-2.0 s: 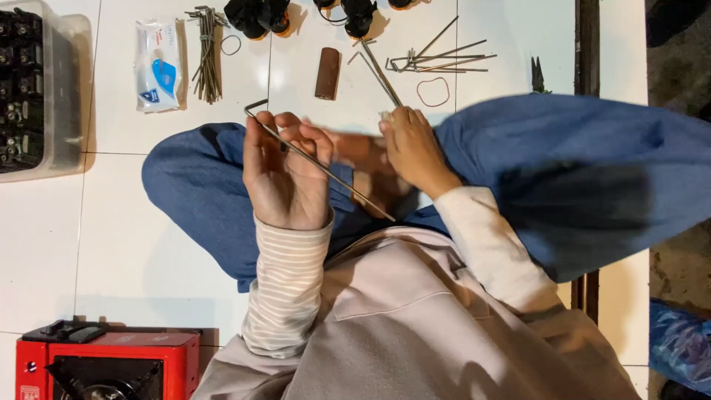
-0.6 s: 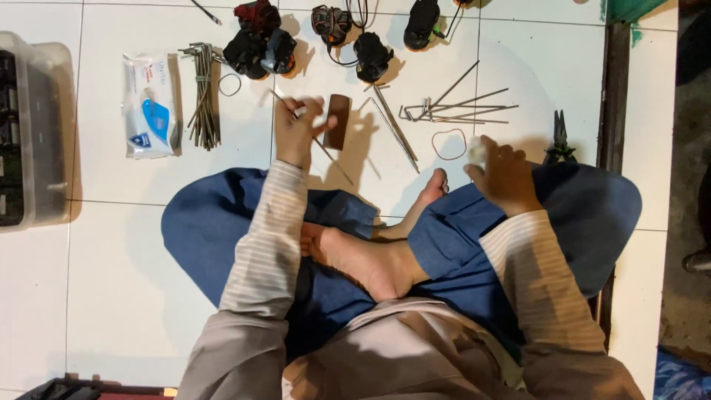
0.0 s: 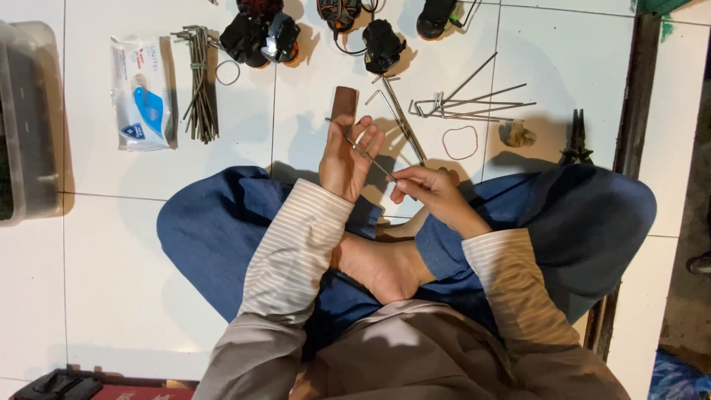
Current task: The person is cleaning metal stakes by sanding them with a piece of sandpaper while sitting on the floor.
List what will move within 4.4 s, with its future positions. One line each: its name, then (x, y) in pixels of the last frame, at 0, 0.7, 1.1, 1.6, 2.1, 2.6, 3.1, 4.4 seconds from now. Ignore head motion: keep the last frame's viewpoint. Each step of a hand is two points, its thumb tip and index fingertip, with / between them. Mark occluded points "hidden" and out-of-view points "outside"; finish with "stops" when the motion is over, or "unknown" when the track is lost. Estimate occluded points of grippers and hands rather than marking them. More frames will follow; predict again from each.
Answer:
L-shaped metal stake: (367, 154) (398, 133) (411, 131) (420, 124) (407, 132) (371, 152) (389, 150) (373, 185)
brown sandpaper sheet: (344, 107) (346, 118) (350, 118) (353, 135) (364, 166) (374, 169) (381, 178) (382, 198)
left hand: (334, 124)/(350, 121) (347, 142)/(327, 117) (354, 140)/(333, 121) (347, 166)/(351, 149) (380, 188)/(372, 163) (381, 191)/(374, 166) (373, 195)/(382, 167) (379, 187)/(372, 171)
right hand: (400, 184)/(391, 176) (410, 172)/(407, 163) (409, 172)/(412, 163) (417, 168)/(420, 161) (419, 172)/(417, 164) (402, 186)/(405, 177) (413, 196)/(411, 186) (441, 178)/(426, 195)

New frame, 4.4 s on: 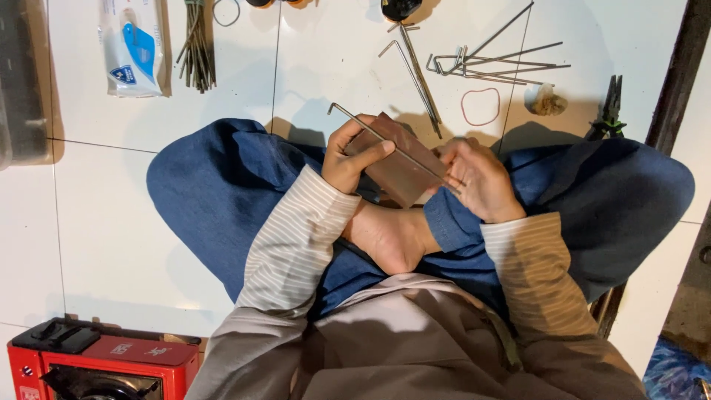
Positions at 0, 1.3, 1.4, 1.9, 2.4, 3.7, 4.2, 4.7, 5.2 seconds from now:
L-shaped metal stake: (389, 144) (401, 144) (410, 140) (432, 135) (420, 120) (456, 108) (459, 117) (457, 111) (456, 105)
brown sandpaper sheet: (397, 160) (405, 139) (408, 134) (422, 121) (415, 106) (463, 119) (485, 100) (473, 113) (464, 116)
left hand: (395, 147)/(389, 129) (370, 148)/(365, 147) (390, 150)/(371, 164) (406, 142)/(410, 136) (375, 135)/(383, 140) (430, 157)/(420, 157) (440, 160)/(427, 167) stops
right hand: (463, 142)/(444, 160) (420, 146)/(419, 146) (426, 136)/(426, 147) (437, 124)/(439, 137) (433, 118)/(430, 115) (445, 122)/(438, 123) (469, 109)/(465, 108) (456, 114)/(446, 123) (453, 119)/(444, 123)

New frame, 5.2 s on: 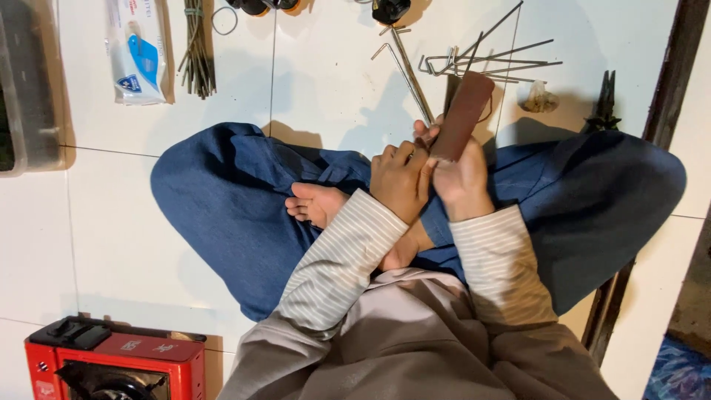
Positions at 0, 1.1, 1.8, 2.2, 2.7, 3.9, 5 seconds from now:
L-shaped metal stake: (450, 106) (443, 129) (444, 139) (440, 141) (443, 148) (416, 127) (404, 164)
brown sandpaper sheet: (461, 117) (466, 110) (473, 100) (465, 103) (484, 105) (427, 139) (507, 87)
left hand: (432, 160)/(424, 168) (422, 173)/(418, 189) (423, 182)/(429, 205) (420, 192)/(412, 194) (412, 190)/(407, 209) (404, 189)/(397, 203) (363, 234)/(376, 257)
right hand: (450, 119)/(441, 123) (453, 112)/(444, 119) (460, 110)/(451, 107) (455, 110)/(448, 110) (469, 110)/(462, 111) (423, 137)/(404, 148) (494, 90)/(480, 84)

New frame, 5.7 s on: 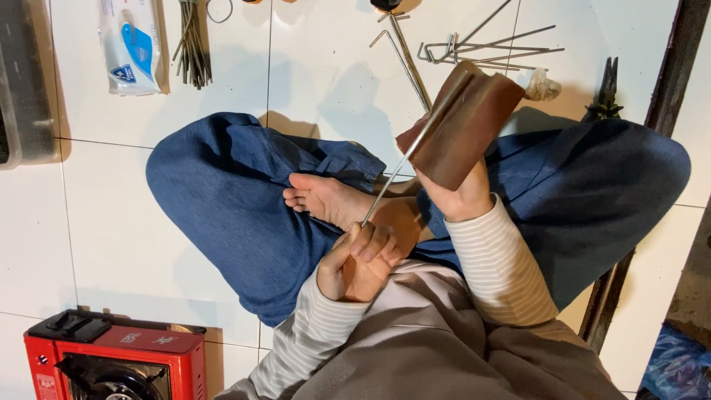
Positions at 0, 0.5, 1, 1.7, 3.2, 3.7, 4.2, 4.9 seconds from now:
L-shaped metal stake: (411, 151) (415, 154) (420, 149) (427, 154) (428, 154) (436, 160) (427, 157) (399, 168)
brown sandpaper sheet: (464, 124) (462, 131) (461, 136) (460, 141) (468, 125) (495, 107) (493, 88) (480, 100)
left hand: (356, 229)/(356, 255) (358, 227)/(357, 253) (359, 228)/(360, 254) (388, 239)/(379, 241) (388, 238)/(388, 259) (389, 241)/(393, 257) (381, 238)/(389, 260) (367, 258)/(360, 257)
right hand: (474, 106)/(453, 96) (456, 142)/(442, 133) (457, 125)/(439, 114) (451, 134)/(445, 129) (464, 117)/(437, 131) (488, 116)/(460, 111) (484, 86)/(463, 93) (491, 86)/(470, 68)

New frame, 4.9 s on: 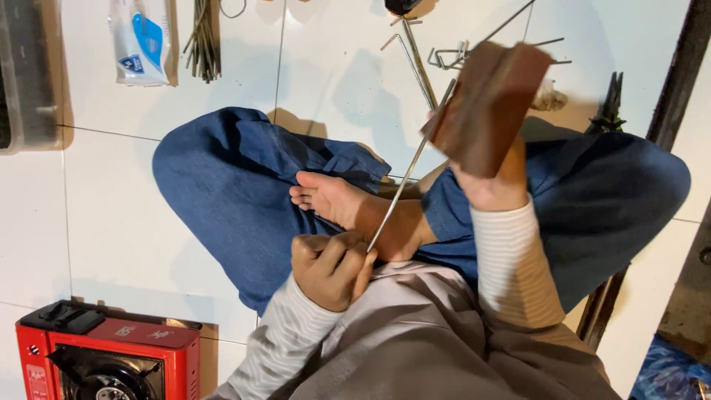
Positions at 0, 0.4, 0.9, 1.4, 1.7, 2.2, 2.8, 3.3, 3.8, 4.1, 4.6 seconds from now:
L-shaped metal stake: (409, 170) (427, 183) (407, 221) (415, 239) (415, 234) (397, 225) (395, 217) (398, 216) (394, 220) (403, 229) (371, 185)
brown sandpaper sheet: (490, 107) (488, 139) (472, 170) (477, 183) (478, 183) (449, 173) (541, 71) (478, 140) (463, 158) (466, 156) (542, 100)
left hand: (374, 257)/(365, 257) (372, 261)/(356, 266) (382, 255)/(416, 258) (403, 274)/(419, 273) (402, 267)/(417, 261) (391, 247)/(409, 249) (383, 252)/(403, 264) (374, 259)/(381, 275) (371, 258)/(379, 279) (384, 252)/(399, 268) (370, 213)/(392, 216)
right hand: (502, 93)/(482, 74) (489, 143)/(457, 146) (475, 153)/(437, 192) (457, 179)/(431, 201) (469, 172)/(439, 202) (466, 165)/(415, 183) (519, 84)/(503, 72) (477, 111)/(460, 98) (447, 122)/(426, 105) (468, 164)/(444, 144) (544, 128)/(527, 111)

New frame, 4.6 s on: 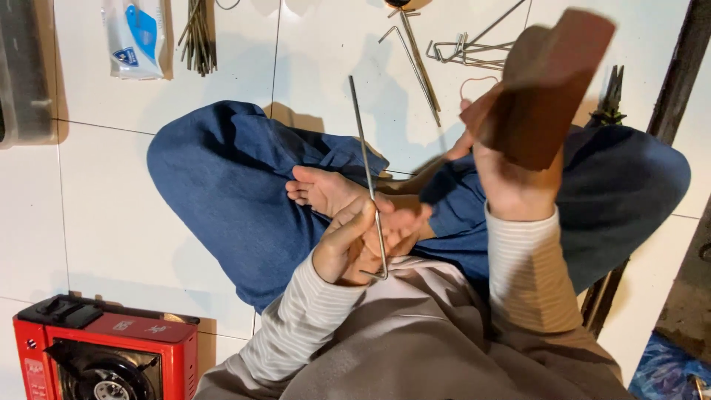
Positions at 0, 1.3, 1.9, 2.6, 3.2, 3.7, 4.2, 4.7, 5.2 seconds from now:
L-shaped metal stake: (369, 178) (350, 160) (369, 160) (404, 184) (406, 187) (405, 187) (416, 177) (419, 119) (421, 80)
brown sandpaper sheet: (542, 91) (392, 125) (397, 104) (406, 103) (406, 103) (406, 103) (406, 103) (406, 103) (415, 106)
left hand: (368, 205)/(389, 209) (371, 192)/(392, 193) (383, 197)/(406, 200) (403, 227)/(427, 236) (404, 230)/(425, 242) (405, 225)/(424, 237) (411, 212)/(431, 222) (396, 110)/(384, 89) (413, 122)/(393, 108)
right hand: (544, 120)/(527, 102) (407, 140)/(403, 143) (410, 130)/(410, 124) (445, 215)/(445, 164) (431, 192)/(437, 190) (430, 193)/(429, 190) (427, 196)/(409, 192) (463, 110)/(449, 104) (441, 114)/(426, 107)

